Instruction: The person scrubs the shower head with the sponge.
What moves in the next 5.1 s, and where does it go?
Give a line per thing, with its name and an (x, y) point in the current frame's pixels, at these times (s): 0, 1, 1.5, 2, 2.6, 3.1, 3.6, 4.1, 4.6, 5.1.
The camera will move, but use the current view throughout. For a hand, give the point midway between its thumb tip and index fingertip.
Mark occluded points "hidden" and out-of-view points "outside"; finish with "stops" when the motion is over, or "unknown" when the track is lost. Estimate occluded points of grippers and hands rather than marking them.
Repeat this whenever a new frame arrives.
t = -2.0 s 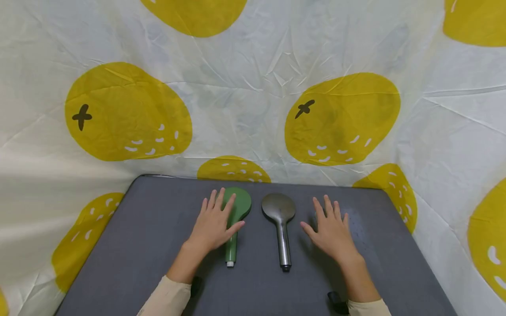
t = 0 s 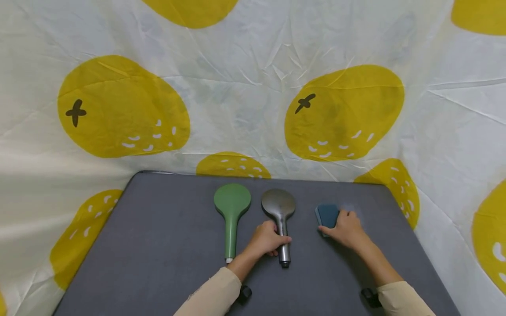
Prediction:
silver shower head: (280, 212) (278, 209) (277, 195) (274, 186) (275, 175) (276, 172) (278, 186) (277, 185) (277, 172) (275, 173)
blue sponge: (327, 216) (327, 213) (316, 200) (302, 187) (275, 198) (272, 191) (278, 163) (277, 163) (269, 192) (264, 184)
left hand: (291, 241) (287, 234) (284, 225) (282, 218) (278, 215) (278, 217) (280, 217) (279, 217) (278, 217) (276, 213)
right hand: (338, 222) (339, 217) (327, 202) (313, 192) (285, 206) (282, 196) (287, 166) (286, 167) (278, 198) (273, 189)

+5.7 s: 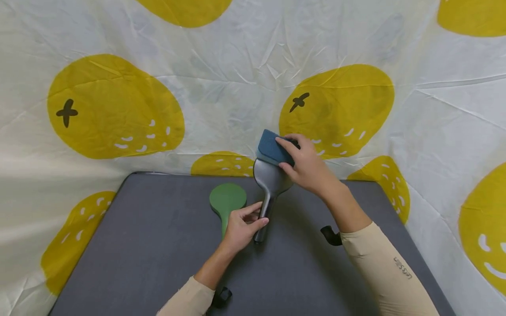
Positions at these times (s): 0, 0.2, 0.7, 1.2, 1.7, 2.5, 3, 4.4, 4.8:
silver shower head: (272, 182) (273, 180) (268, 179) (265, 171) (260, 172) (263, 171) (261, 167) (271, 178) (268, 178)
blue sponge: (275, 149) (284, 142) (279, 157) (268, 194) (277, 173) (284, 160) (270, 190) (287, 150) (280, 174)
left hand: (271, 213) (271, 213) (268, 210) (267, 210) (265, 208) (265, 206) (263, 202) (267, 211) (267, 211)
right hand: (282, 153) (292, 146) (287, 162) (277, 201) (286, 180) (293, 166) (281, 200) (296, 156) (287, 183)

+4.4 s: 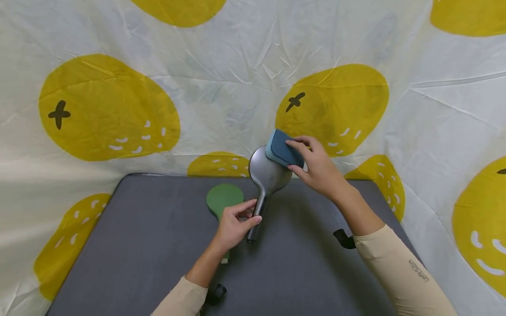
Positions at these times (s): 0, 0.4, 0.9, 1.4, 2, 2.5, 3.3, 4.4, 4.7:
silver shower head: (268, 178) (264, 178) (268, 173) (268, 186) (274, 184) (271, 172) (267, 177) (258, 170) (257, 167)
blue sponge: (284, 150) (277, 174) (266, 194) (266, 162) (283, 148) (270, 187) (289, 168) (265, 194) (270, 184)
right hand: (292, 156) (284, 183) (276, 204) (274, 169) (291, 154) (279, 196) (297, 175) (274, 203) (280, 190)

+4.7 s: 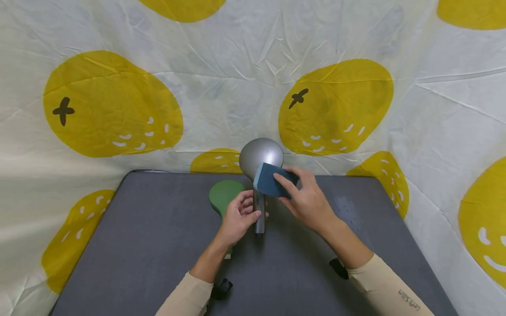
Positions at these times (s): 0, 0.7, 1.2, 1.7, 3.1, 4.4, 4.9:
silver shower head: (260, 164) (264, 174) (263, 166) (261, 170) (269, 165) (273, 186) (273, 184)
blue sponge: (273, 181) (291, 156) (270, 186) (278, 172) (274, 177) (288, 156) (273, 181)
left hand: (265, 203) (265, 207) (265, 202) (265, 206) (267, 203) (276, 216) (275, 210)
right hand: (283, 187) (299, 165) (280, 193) (290, 182) (285, 185) (296, 164) (281, 190)

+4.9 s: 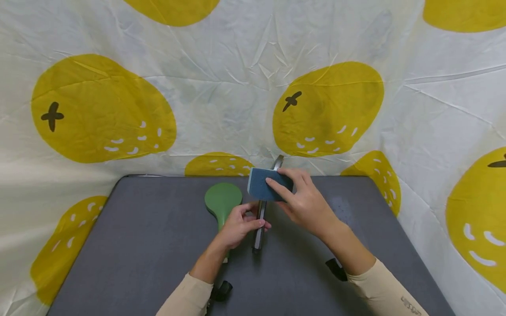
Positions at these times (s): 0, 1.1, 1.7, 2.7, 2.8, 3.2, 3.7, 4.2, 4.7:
blue sponge: (268, 184) (286, 157) (290, 158) (260, 182) (262, 177) (281, 151) (265, 181) (264, 187) (275, 161)
right hand: (277, 194) (294, 160) (298, 160) (270, 190) (272, 184) (289, 159) (274, 191) (273, 196) (283, 170)

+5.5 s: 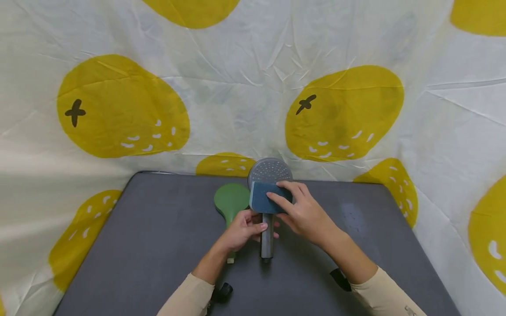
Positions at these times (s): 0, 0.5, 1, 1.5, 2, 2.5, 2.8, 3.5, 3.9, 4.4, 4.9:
silver shower head: (269, 181) (270, 196) (271, 194) (270, 182) (269, 180) (270, 192) (271, 191) (267, 181) (267, 179) (265, 190) (266, 189)
blue sponge: (269, 197) (269, 181) (276, 172) (273, 201) (272, 197) (283, 164) (287, 155) (268, 197) (270, 196) (278, 173) (290, 159)
right hand: (278, 206) (279, 190) (284, 181) (281, 211) (281, 204) (290, 171) (293, 162) (276, 207) (277, 207) (286, 181) (297, 166)

